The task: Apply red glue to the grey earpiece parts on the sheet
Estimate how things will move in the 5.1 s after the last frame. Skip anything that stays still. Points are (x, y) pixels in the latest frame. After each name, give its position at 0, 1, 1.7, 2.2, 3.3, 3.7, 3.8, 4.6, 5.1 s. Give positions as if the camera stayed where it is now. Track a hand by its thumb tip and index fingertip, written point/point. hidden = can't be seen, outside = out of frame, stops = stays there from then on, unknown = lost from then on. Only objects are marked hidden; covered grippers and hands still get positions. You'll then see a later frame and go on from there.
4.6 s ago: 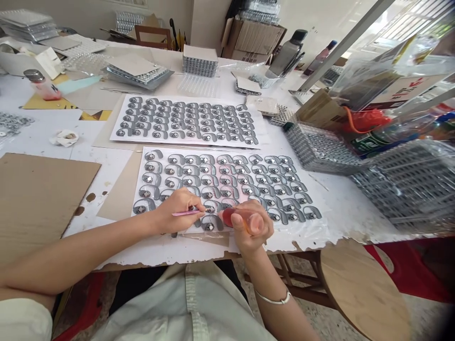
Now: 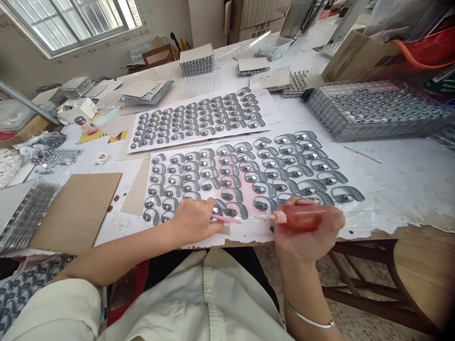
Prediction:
red glue squeeze bottle: (307, 218) (297, 192) (254, 193) (222, 210) (215, 212) (215, 212) (216, 212) (219, 213) (232, 221)
pink-handled pick tool: (223, 219) (186, 190) (190, 250) stops
left hand: (219, 219)/(209, 206) (183, 193)/(195, 186) (199, 239)/(202, 235) (199, 240)/(201, 233) (195, 246)/(199, 236) (197, 244)/(200, 235) stops
right hand: (340, 213)/(312, 216) (316, 188)/(297, 196) (259, 187)/(248, 183) (219, 209)/(217, 202) (204, 210)/(210, 207) (205, 209)/(210, 211) (205, 209)/(211, 211) (206, 210)/(214, 206) (222, 219)/(227, 210)

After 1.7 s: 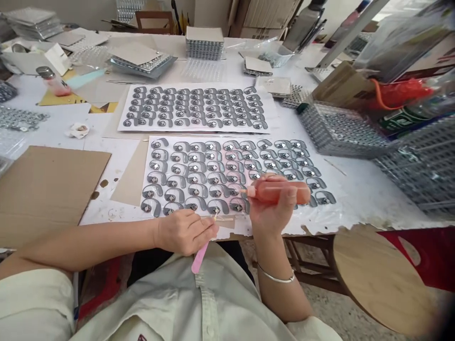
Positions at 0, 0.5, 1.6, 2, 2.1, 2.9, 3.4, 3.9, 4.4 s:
red glue squeeze bottle: (279, 192) (248, 207) (238, 208) (239, 208) (239, 208) (242, 209) (258, 219) (249, 214) (244, 215)
left hand: (213, 234)/(216, 230) (212, 234)/(212, 227) (209, 241)/(209, 230) stops
right hand: (291, 187)/(270, 181) (249, 206)/(240, 198) (227, 206)/(230, 203) (228, 205)/(230, 206) (228, 205)/(231, 207) (228, 206)/(236, 202) (249, 216)/(250, 207) (235, 210)/(242, 205) (231, 210)/(238, 206)

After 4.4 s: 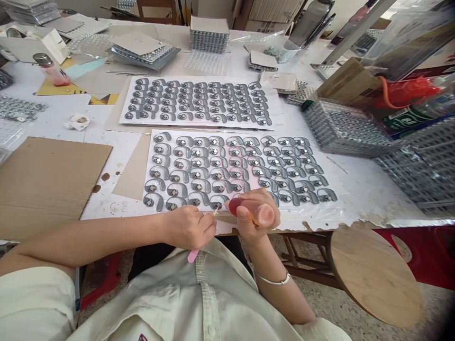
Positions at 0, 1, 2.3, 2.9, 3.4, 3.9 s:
pink-handled pick tool: (202, 238) (199, 231) (195, 212) (194, 206) stops
left hand: (214, 229)/(211, 223) (214, 224)/(209, 220) (212, 212)/(209, 213) stops

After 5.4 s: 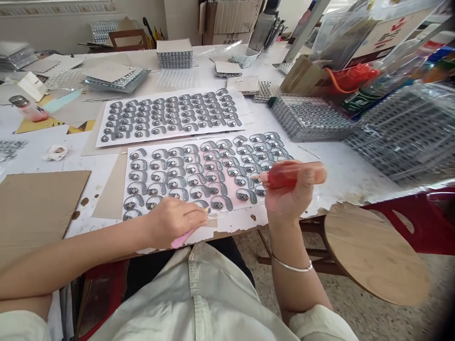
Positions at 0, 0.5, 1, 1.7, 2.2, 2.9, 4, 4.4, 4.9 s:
red glue squeeze bottle: (291, 175) (252, 191) (237, 195) (237, 196) (239, 196) (241, 198) (249, 210) stops
pink-handled pick tool: (188, 234) (207, 240) (207, 242) (206, 241) (206, 241) (205, 240) (202, 237) stops
left hand: (202, 222)/(206, 218) (216, 224)/(218, 220) (212, 227)/(214, 225) (211, 226)/(213, 225) (212, 226)/(213, 224) (213, 226)/(213, 224) (211, 222)/(211, 223) stops
right hand: (307, 167)/(288, 165) (247, 193)/(245, 184) (226, 195)/(230, 194) (224, 194)/(229, 196) (226, 193)/(232, 197) (226, 195)/(232, 196) (236, 206)/(242, 198) stops

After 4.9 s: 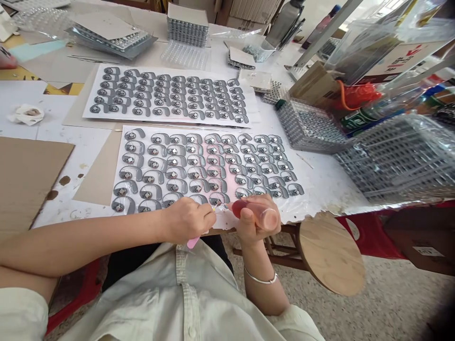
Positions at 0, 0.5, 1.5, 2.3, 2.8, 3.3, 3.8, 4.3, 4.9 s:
red glue squeeze bottle: (254, 212) (255, 215) (253, 216) (251, 214) (253, 214) (250, 212) (248, 211) (299, 190) (265, 176)
pink-handled pick tool: (200, 232) (198, 226) (198, 207) (197, 202) (197, 202) (197, 197) (198, 194) (197, 195) (205, 210)
left hand: (208, 217)/(209, 218) (210, 216)/(209, 216) (213, 207)/(210, 211) (212, 205)/(210, 209) (211, 205)/(210, 209) (211, 204)/(211, 207) (212, 203)/(210, 204) (213, 204)/(215, 203) (213, 199)/(214, 199)
right hand: (242, 208)/(248, 202) (244, 212)/(249, 205) (241, 211)/(246, 205) (239, 210)/(244, 203) (243, 210)/(246, 202) (239, 208)/(242, 203) (237, 208)/(241, 200) (324, 184)/(293, 174) (265, 173)/(260, 165)

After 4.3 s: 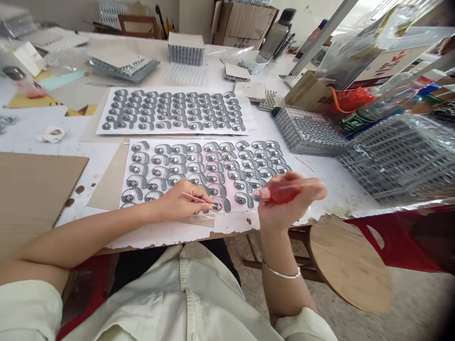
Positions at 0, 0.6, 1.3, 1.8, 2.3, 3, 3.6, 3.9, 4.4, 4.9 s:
red glue squeeze bottle: (291, 191) (257, 179) (235, 184) (233, 184) (235, 182) (237, 182) (237, 182) (237, 184) (245, 185) (240, 185)
pink-handled pick tool: (197, 199) (204, 213) (207, 221) (206, 220) (206, 219) (205, 219) (204, 217) stops
left hand: (211, 207)/(213, 207) (211, 203)/(213, 202) (216, 221)/(209, 210) (208, 210)/(209, 209) (213, 215)/(208, 210) (209, 207)/(208, 210) stops
right hand: (312, 185)/(286, 177) (256, 176)/(253, 170) (223, 181)/(228, 183) (223, 179)/(226, 183) (225, 177)/(228, 183) (227, 177)/(229, 183) (228, 177)/(231, 182) (226, 178)/(230, 183) (235, 180)/(236, 184) (229, 180)/(233, 184)

